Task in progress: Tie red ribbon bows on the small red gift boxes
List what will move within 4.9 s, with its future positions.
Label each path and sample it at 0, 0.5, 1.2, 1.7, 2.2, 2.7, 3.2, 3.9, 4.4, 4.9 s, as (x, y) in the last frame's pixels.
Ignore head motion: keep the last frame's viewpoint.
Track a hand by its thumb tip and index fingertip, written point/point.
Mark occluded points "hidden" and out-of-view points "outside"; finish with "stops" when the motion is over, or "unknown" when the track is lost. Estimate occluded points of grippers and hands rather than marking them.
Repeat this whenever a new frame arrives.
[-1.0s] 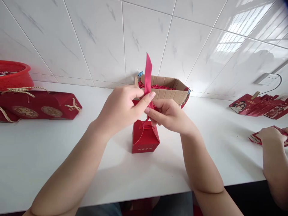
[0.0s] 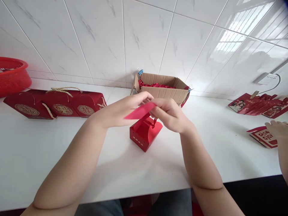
small red gift box: (145, 134) (144, 133) (145, 133) (147, 132) (150, 130) (151, 130) (151, 132) (153, 135) (155, 137) (155, 137)
red satin ribbon: (145, 110) (157, 108) (151, 104) (151, 121) (152, 121) (153, 119) (153, 118) (155, 120) (164, 112) (166, 112)
left hand: (153, 108)/(153, 110) (153, 101)/(152, 104) (153, 99)/(148, 107) (126, 113)/(121, 110) (133, 111)/(128, 112) (153, 89)/(154, 97) (160, 91)/(160, 105) (161, 92)/(164, 101) (170, 125)/(161, 119) (164, 133)/(162, 128)
right hand: (150, 106)/(158, 120) (153, 102)/(150, 113) (159, 102)/(153, 112) (171, 119)/(175, 131) (172, 102)/(174, 114) (181, 79)/(174, 84) (198, 73)/(189, 96) (207, 70)/(185, 88) (209, 69)/(182, 85) (213, 67)/(189, 82)

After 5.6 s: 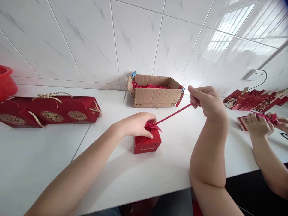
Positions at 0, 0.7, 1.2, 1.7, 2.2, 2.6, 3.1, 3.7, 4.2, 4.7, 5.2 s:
red satin ribbon: (164, 119) (167, 129) (168, 129) (168, 133) (165, 132) (166, 132) (165, 132) (166, 132) (166, 135) (166, 126) (166, 124)
left hand: (153, 138)/(154, 128) (139, 131)/(139, 133) (145, 129)/(143, 133) (148, 127)/(145, 131) (146, 127)/(147, 131) (147, 127)/(148, 131) (146, 119)/(144, 123) (156, 134)/(151, 128) (155, 136)/(151, 132) (156, 135)/(151, 133) (154, 132)/(150, 131)
right hand: (187, 86)/(197, 104) (178, 105)/(194, 114) (179, 106)/(194, 114) (173, 109)/(188, 114) (152, 127)/(163, 120) (154, 126)/(163, 120) (151, 127)/(162, 120) (154, 127)/(162, 121) (164, 107)/(181, 110) (186, 90)/(199, 107) (190, 98)/(205, 113)

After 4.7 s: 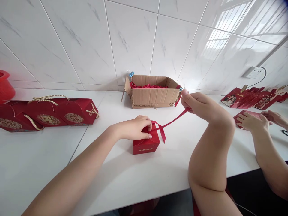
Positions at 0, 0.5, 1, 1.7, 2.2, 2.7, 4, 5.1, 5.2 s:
small red gift box: (146, 139) (146, 139) (146, 138) (146, 138) (146, 137) (148, 135) (130, 146) (136, 124) (136, 120)
red satin ribbon: (162, 127) (162, 125) (161, 128) (154, 126) (151, 125) (150, 125) (131, 135) (137, 114) (136, 111)
left hand: (152, 137)/(148, 134) (150, 133)/(147, 133) (151, 120)/(147, 123) (139, 137)/(130, 130) (138, 134)/(130, 129) (134, 101)/(133, 101) (121, 80)/(118, 77) (121, 84)/(120, 82) (121, 84)/(121, 84)
right hand: (181, 90)/(194, 106) (186, 97)/(201, 113) (184, 96)/(199, 111) (187, 99)/(204, 113) (188, 102)/(202, 115) (202, 82)/(208, 101) (182, 78)/(175, 79) (181, 76)/(180, 81) (175, 78)/(174, 83)

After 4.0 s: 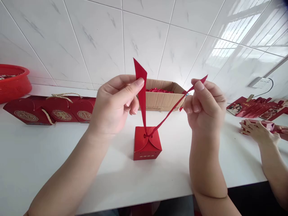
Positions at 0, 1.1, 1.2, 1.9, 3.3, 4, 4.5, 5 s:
small red gift box: (147, 143) (149, 124) (148, 121) (149, 121) (148, 127) (148, 128) stops
red satin ribbon: (148, 133) (150, 114) (149, 112) (150, 112) (151, 120) (153, 122) (153, 121) (156, 122)
left hand: (143, 84)/(143, 81) (138, 86)/(138, 85) (137, 86)/(137, 86) (153, 125)/(147, 116) (143, 117)/(135, 124) (140, 115)/(134, 122) (139, 116)/(136, 122) (141, 118)/(137, 124)
right hand: (197, 85)/(190, 85) (194, 83)/(193, 87) (188, 84)/(186, 88) (154, 115)/(149, 109) (157, 115)/(163, 125) (162, 117)/(168, 125) (162, 121)/(163, 126) (158, 118)/(157, 116)

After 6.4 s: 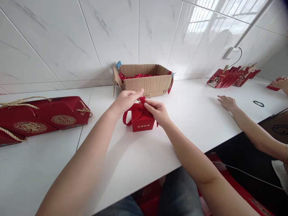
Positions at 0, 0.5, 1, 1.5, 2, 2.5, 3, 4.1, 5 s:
red satin ribbon: (141, 104) (144, 102) (143, 102) (143, 103) (142, 103) (141, 104) (139, 106) (144, 112) (144, 109)
left hand: (145, 94)/(139, 101) (143, 99)/(144, 100) (145, 97)/(145, 99) (146, 95)/(144, 99) (147, 95)/(144, 99) (143, 97)/(142, 100) (137, 112)/(132, 109) (145, 100)/(150, 101) (142, 107)/(140, 106)
right hand: (144, 104)/(141, 101) (146, 104)/(148, 99) (144, 104)/(143, 99) (144, 105)/(142, 102) (143, 104)/(141, 103) (144, 104)/(144, 98) (143, 105)/(141, 105) (140, 108)/(140, 115) (141, 105)/(149, 103)

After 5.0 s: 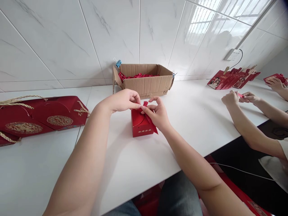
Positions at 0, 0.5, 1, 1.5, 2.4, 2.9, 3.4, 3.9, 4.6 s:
small red gift box: (143, 123) (143, 120) (142, 119) (142, 121) (143, 116) stops
red satin ribbon: (145, 110) (142, 107) (142, 104) (145, 108) (147, 103) (148, 103) (146, 104) stops
left hand: (142, 108)/(140, 106) (143, 107)/(142, 101) (141, 103)/(143, 99) (143, 103)/(145, 100) (144, 103)/(142, 104) (144, 102)/(144, 106) (141, 98)/(142, 102) (144, 103)/(141, 106) (146, 101)/(139, 105)
right hand: (142, 106)/(149, 104) (141, 107)/(142, 105) (144, 107)/(143, 108) (146, 105)/(142, 108) (148, 102)/(146, 105) (148, 103)/(145, 104) stops

